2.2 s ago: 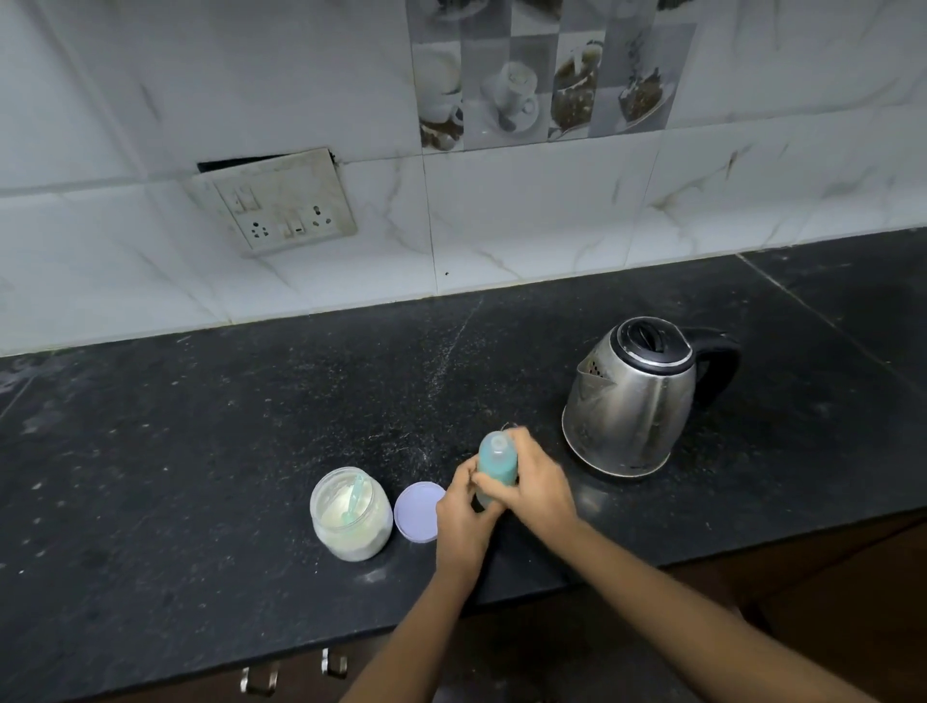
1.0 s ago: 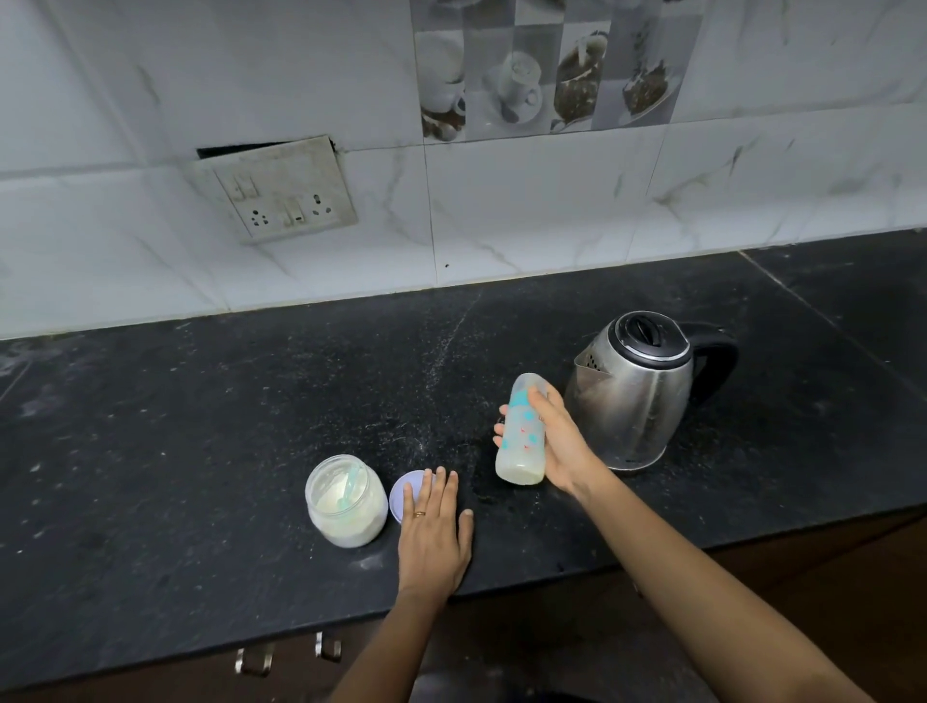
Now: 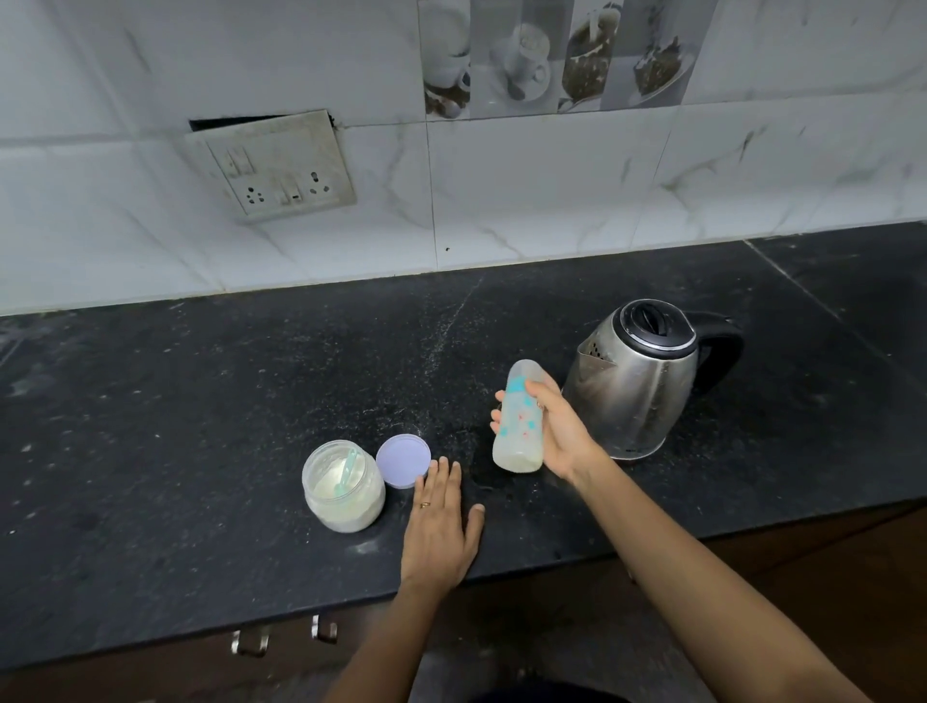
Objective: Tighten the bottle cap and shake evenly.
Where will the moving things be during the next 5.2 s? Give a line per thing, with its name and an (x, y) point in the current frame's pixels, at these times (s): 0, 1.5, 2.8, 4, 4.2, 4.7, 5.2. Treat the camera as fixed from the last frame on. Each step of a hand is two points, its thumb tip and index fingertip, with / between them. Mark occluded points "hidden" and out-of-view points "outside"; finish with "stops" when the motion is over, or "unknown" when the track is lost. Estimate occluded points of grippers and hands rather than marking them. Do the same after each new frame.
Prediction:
round lavender jar lid: (404, 459) (387, 448) stops
left hand: (477, 501)/(454, 460) (463, 495)/(442, 456) (464, 494)/(443, 456) (463, 495)/(443, 456) (463, 493)/(443, 455) (462, 494)/(445, 455) (454, 494)/(441, 454)
right hand: (519, 385)/(521, 373) (515, 377)/(502, 362) (526, 381)/(495, 390) (514, 375)/(481, 389) (508, 376)/(473, 382) (538, 371)/(497, 378) (529, 356)/(493, 367)

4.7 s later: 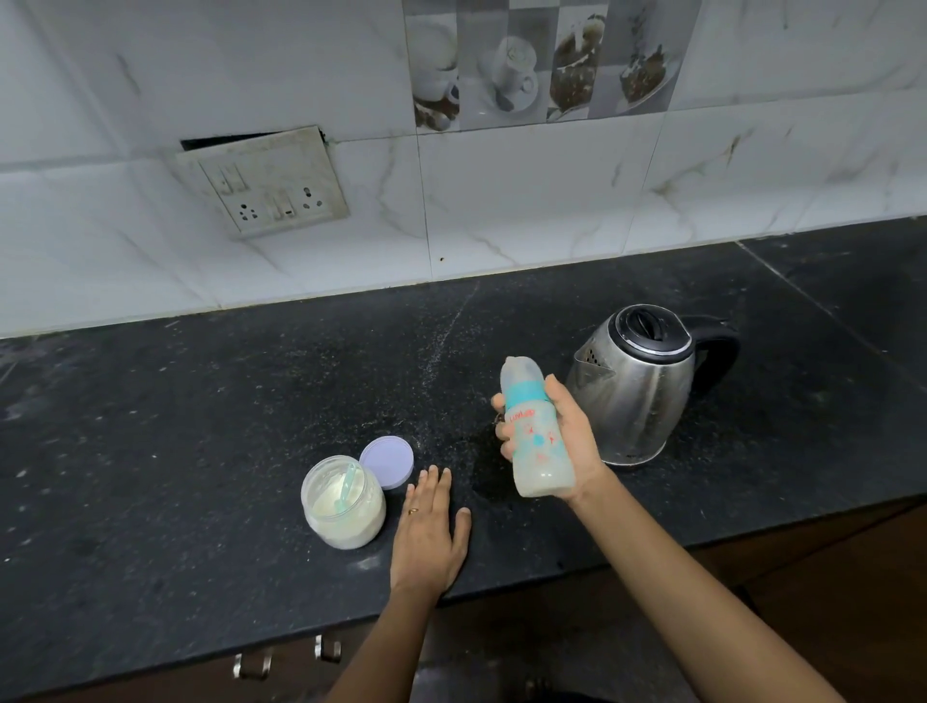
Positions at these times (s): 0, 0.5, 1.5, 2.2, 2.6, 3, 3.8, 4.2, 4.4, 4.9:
baby bottle with teal collar: (536, 429) (525, 417) (527, 429) (534, 437) (539, 433) (525, 438) (509, 429) (497, 437) (515, 405) (526, 390)
right hand: (535, 380)/(495, 388) (526, 365)/(490, 377) (539, 380)/(500, 389) (526, 389)/(494, 398) (537, 391)/(511, 400) (520, 380)/(497, 399) (512, 373)/(490, 391) (489, 385)/(484, 364) (516, 358)/(504, 353) (526, 344)/(524, 342)

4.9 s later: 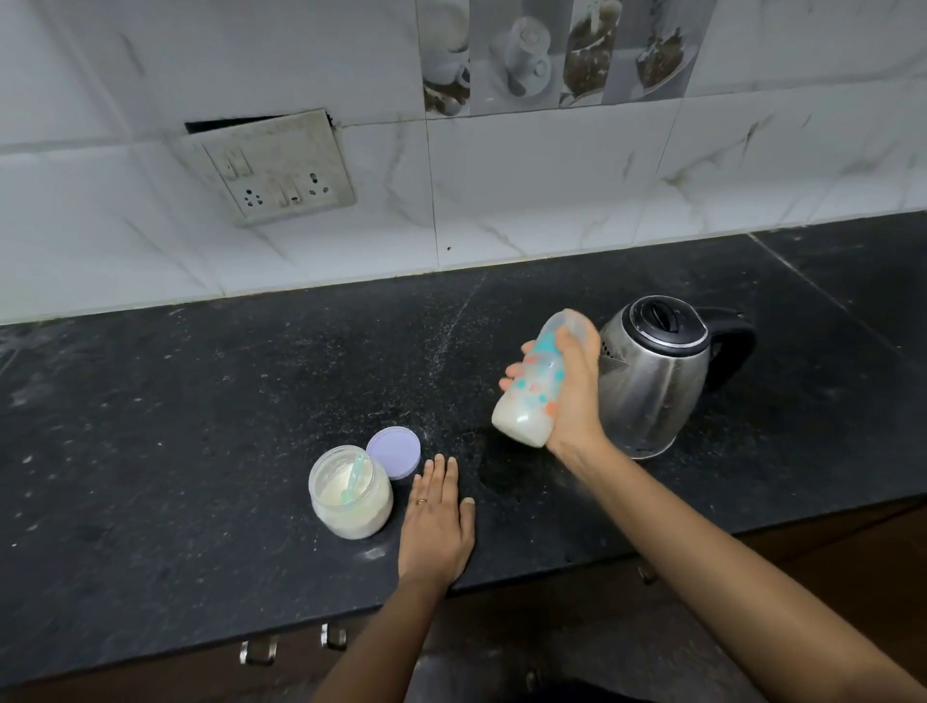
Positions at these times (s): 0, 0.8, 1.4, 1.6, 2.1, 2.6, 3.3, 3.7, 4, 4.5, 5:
baby bottle with teal collar: (539, 383) (512, 446) (514, 425) (542, 381) (519, 432) (541, 389) (517, 423) (495, 485) (503, 464) (511, 419) (508, 406)
right hand: (540, 336)/(536, 334) (501, 398)/(505, 367) (505, 379)/(510, 350) (542, 339)/(553, 324) (511, 385)/(516, 354) (545, 346)/(557, 331) (515, 379)/(524, 359) (471, 445)/(467, 408) (486, 421)/(486, 393) (512, 360)/(499, 363) (508, 345)/(482, 348)

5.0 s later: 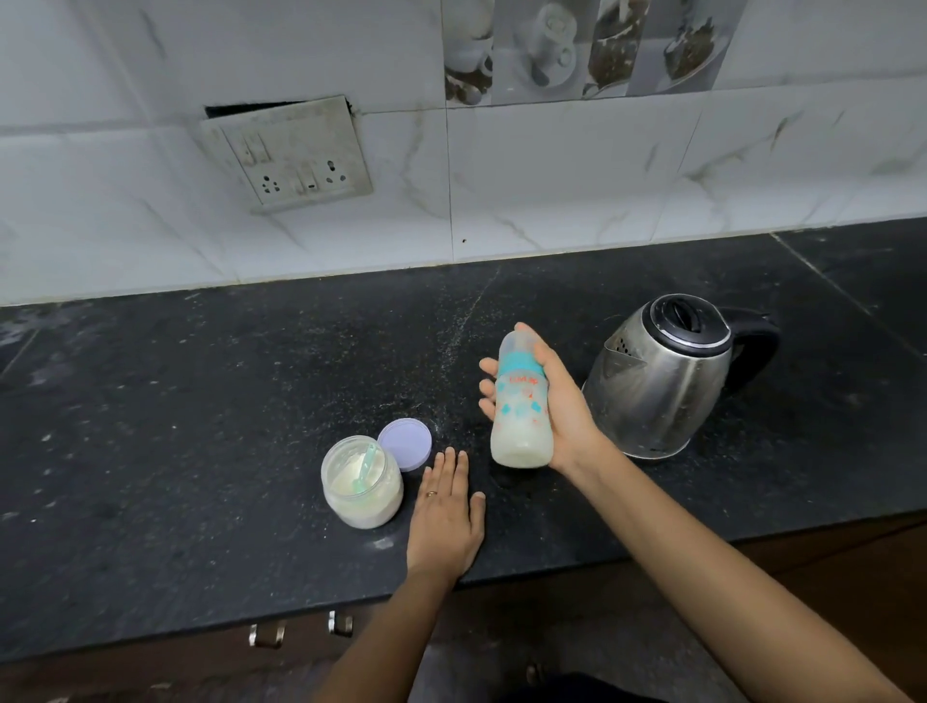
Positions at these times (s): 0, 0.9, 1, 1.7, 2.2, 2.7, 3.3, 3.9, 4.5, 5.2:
baby bottle with teal collar: (521, 401) (541, 389) (530, 412) (537, 401) (534, 402) (541, 416) (544, 418) (533, 423) (542, 436) (547, 415)
right hand: (524, 339)/(497, 342) (547, 338)/(516, 343) (531, 354)/(503, 364) (535, 337)/(517, 349) (531, 342)/(518, 362) (529, 359)/(505, 359) (546, 374)/(519, 361) (540, 384)/(512, 374) (522, 390)/(494, 390) (541, 358)/(503, 375)

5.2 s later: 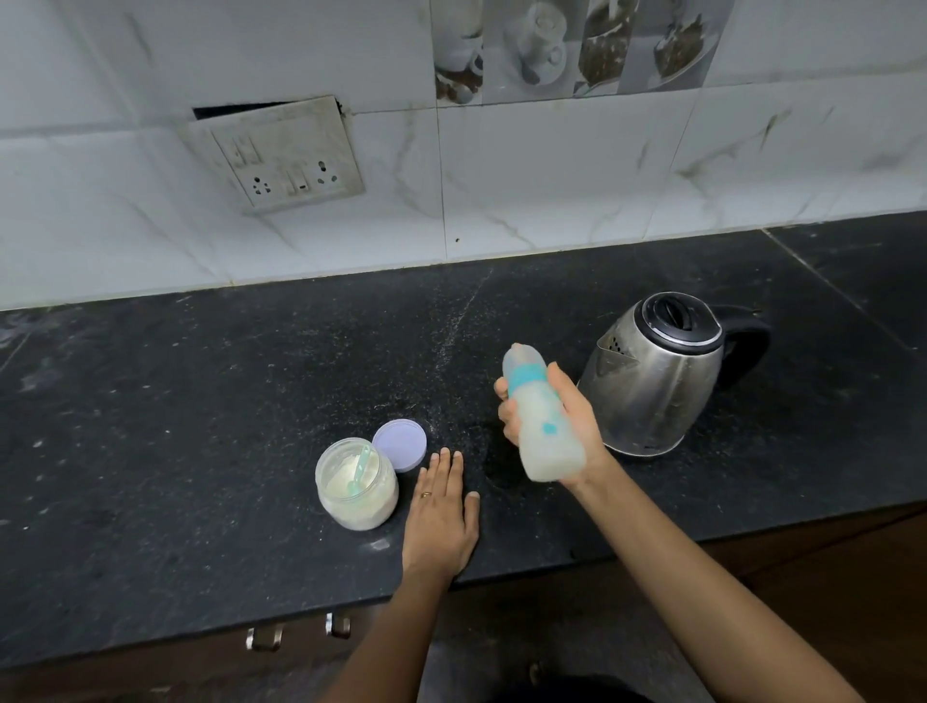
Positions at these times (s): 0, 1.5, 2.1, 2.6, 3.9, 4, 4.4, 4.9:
baby bottle with teal collar: (540, 415) (536, 414) (523, 421) (531, 432) (538, 399) (527, 386) (520, 385) (526, 409)
right hand: (534, 358)/(497, 375) (524, 363)/(497, 363) (516, 368)/(491, 363) (525, 371)/(486, 377) (535, 335)/(490, 365) (545, 326)/(498, 351) (523, 327)/(502, 350) (517, 353)/(486, 354)

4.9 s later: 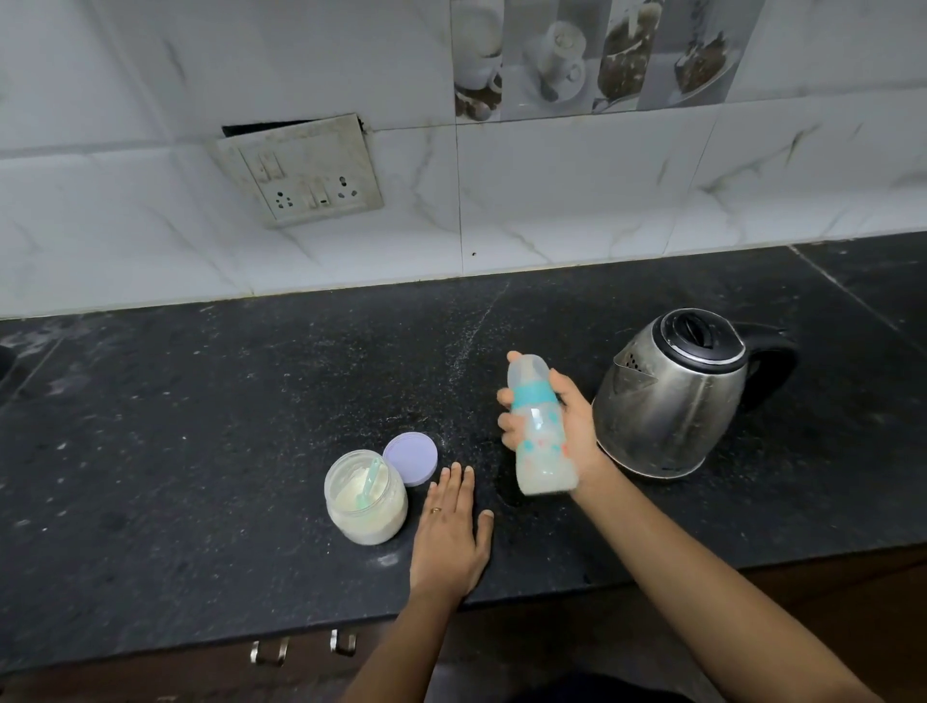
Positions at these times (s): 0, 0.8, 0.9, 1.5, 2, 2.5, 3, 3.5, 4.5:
baby bottle with teal collar: (539, 426) (545, 416) (549, 426) (539, 449) (552, 434) (555, 412) (543, 415) (553, 378) (538, 412)
right hand: (530, 368)/(499, 369) (553, 359)/(520, 365) (548, 364)/(514, 373) (520, 398)/(513, 394) (554, 381)/(515, 367) (555, 348)/(521, 341) (550, 349)/(516, 358) (564, 318)/(542, 326) (527, 360)/(526, 348)

